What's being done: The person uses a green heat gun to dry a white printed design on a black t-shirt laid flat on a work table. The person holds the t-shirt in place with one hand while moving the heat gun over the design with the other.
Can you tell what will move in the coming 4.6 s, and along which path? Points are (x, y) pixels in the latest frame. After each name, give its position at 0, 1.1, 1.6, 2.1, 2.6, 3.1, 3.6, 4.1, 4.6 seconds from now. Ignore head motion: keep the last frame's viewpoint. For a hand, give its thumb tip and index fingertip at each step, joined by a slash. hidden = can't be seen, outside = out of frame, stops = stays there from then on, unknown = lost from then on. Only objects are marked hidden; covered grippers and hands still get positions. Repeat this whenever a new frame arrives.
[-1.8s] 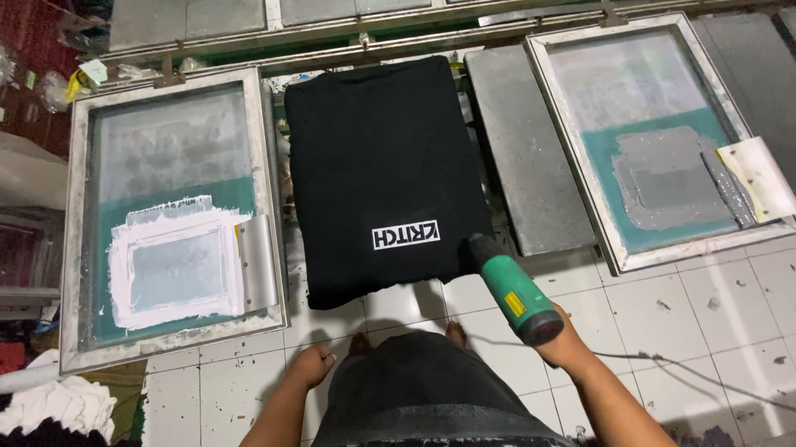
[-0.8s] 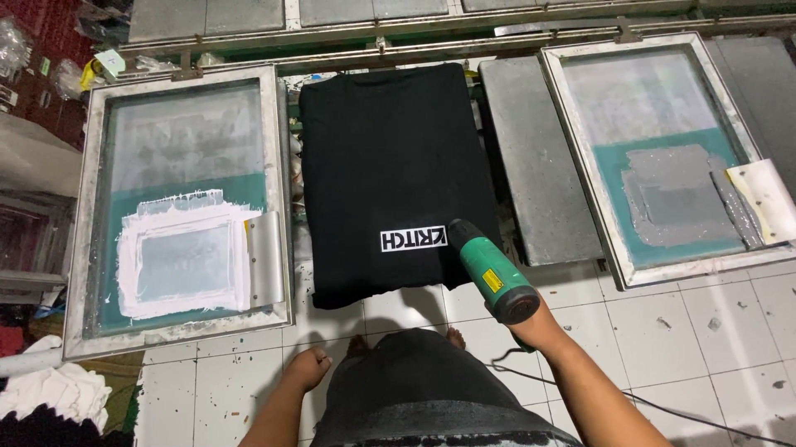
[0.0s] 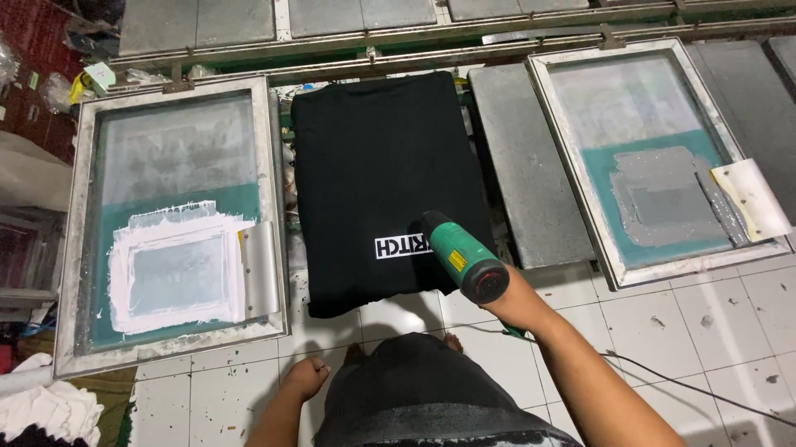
green heat gun: (465, 258) (467, 235) (455, 235) (443, 241) (452, 236) (459, 239) (455, 243) stops
right hand: (465, 273)/(477, 287) (464, 248)/(471, 258) (451, 247)/(460, 258) (439, 255)/(454, 269) (449, 249)/(465, 264) (457, 255)/(464, 267) (451, 260)/(448, 260) (449, 256)/(466, 273) (446, 263)/(444, 264)

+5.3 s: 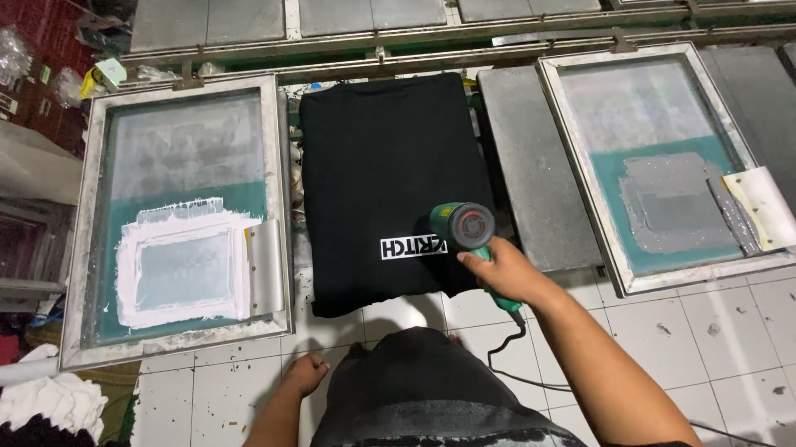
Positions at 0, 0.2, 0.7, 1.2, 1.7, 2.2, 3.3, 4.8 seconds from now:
green heat gun: (466, 236) (474, 237) (480, 244) (458, 251) (461, 248) (457, 250) (453, 232) (416, 228)
right hand: (459, 255)/(462, 256) (466, 256)/(469, 257) (475, 257)/(478, 267) (451, 272)/(453, 268) (457, 264)/(459, 262) (452, 269)/(454, 263) (449, 246)/(468, 265) (413, 242)/(441, 252)

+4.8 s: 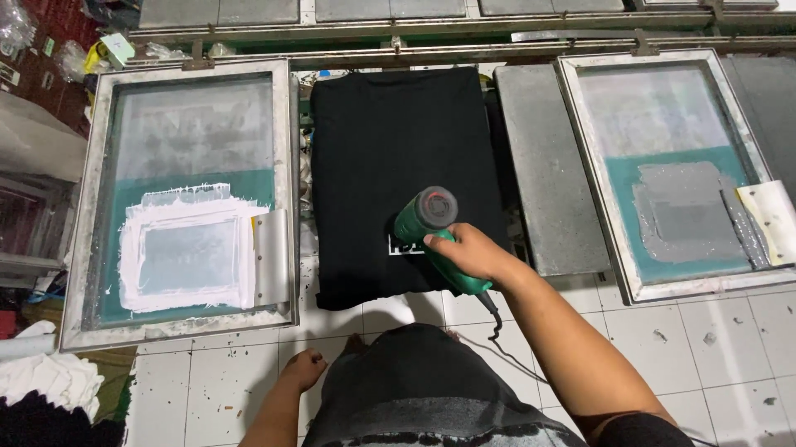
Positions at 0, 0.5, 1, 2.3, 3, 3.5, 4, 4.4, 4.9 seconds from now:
green heat gun: (430, 223) (458, 227) (489, 233) (475, 230) (462, 228) (438, 223) (425, 222) (411, 218) (457, 218)
right hand: (427, 238)/(455, 250) (451, 241)/(481, 257) (481, 248)/(504, 266) (472, 246)/(479, 259) (456, 242)/(471, 260) (433, 239)/(452, 255) (419, 238)/(435, 253) (406, 232)/(424, 248) (450, 231)/(470, 248)

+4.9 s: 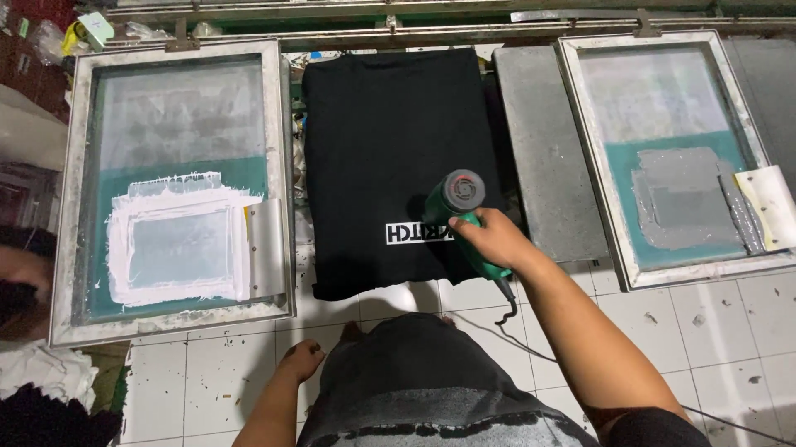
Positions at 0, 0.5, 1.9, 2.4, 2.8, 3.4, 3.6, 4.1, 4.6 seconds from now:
green heat gun: (458, 206) (490, 217) (428, 250) (529, 275) (576, 333) outside outside outside hidden
left hand: (323, 351)/(319, 347) (326, 345)/(320, 341) (324, 357)/(320, 352) (326, 353)/(320, 348) (323, 347)/(321, 341) (345, 327)/(341, 323) (389, 325)/(381, 321) (445, 322)/(435, 315) (407, 333)/(400, 325)
right hand: (450, 220)/(471, 237) (482, 229)/(490, 243) (423, 273)/(445, 285) (525, 298)/(522, 292) (574, 353)/(580, 364) outside outside outside outside

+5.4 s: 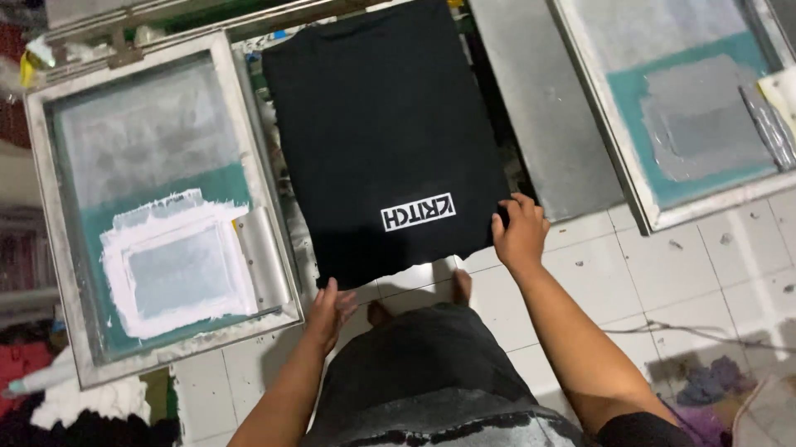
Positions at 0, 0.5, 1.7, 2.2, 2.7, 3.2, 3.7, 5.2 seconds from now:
left hand: (336, 278)/(328, 288) (348, 294)/(351, 300) (369, 219)/(351, 194) (366, 184)/(353, 163) (351, 179)/(341, 156) (349, 179)/(339, 155) (350, 179)/(340, 157) (369, 232)/(354, 207)
right hand: (497, 216)/(503, 206) (471, 222)/(470, 192) (450, 202)/(459, 165) (431, 164)/(434, 134) (403, 139)/(399, 107) (393, 130)/(391, 99) (429, 121)/(433, 92) (460, 242)/(452, 213)

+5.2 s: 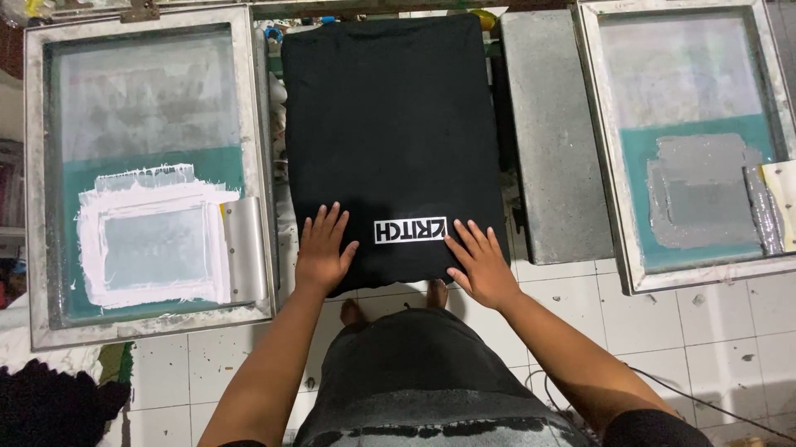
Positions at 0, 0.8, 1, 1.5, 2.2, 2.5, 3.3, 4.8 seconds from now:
green heat gun: hidden hidden outside outside outside (732, 388) (486, 281) (498, 267)
left hand: (358, 241)/(347, 213) (365, 244)/(355, 212) (375, 256)/(371, 217) (507, 306)/(527, 274) (522, 326)/(543, 307) (475, 318)/(487, 295) (348, 269)/(343, 245) (346, 247)/(342, 230)
right hand: (447, 269)/(444, 238) (484, 299)/(492, 273) (550, 343)/(551, 340) outside outside (656, 414)/(670, 409) (479, 300)/(473, 300) (487, 282)/(486, 265)

